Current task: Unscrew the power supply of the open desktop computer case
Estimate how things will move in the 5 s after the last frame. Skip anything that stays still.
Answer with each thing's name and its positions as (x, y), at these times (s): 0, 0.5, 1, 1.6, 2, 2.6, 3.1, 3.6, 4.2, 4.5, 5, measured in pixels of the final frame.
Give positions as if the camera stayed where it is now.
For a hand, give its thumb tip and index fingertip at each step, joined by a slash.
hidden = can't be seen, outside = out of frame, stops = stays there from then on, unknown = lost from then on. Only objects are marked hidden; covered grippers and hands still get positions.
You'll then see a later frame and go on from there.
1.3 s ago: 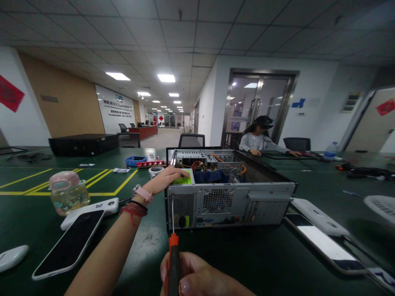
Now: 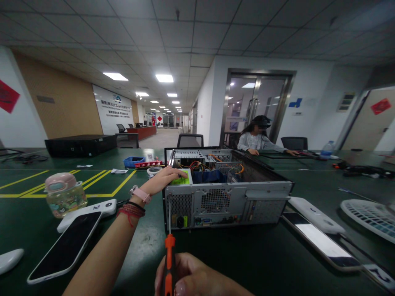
right hand: outside/(150, 286) outside/(148, 285) outside/(156, 278) (181, 295)/(159, 283) outside/(147, 280) (173, 295)/(151, 278) outside/(147, 288) (180, 291)/(147, 277) (173, 292)/(156, 280) (175, 295)/(146, 285) (176, 295)/(156, 283)

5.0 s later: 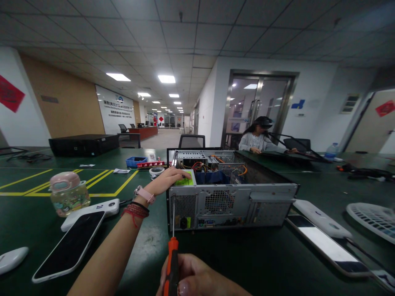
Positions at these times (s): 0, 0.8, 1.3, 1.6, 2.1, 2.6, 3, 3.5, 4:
right hand: outside/(160, 285) outside/(159, 282) outside outside outside outside outside/(149, 295) outside/(153, 294) outside

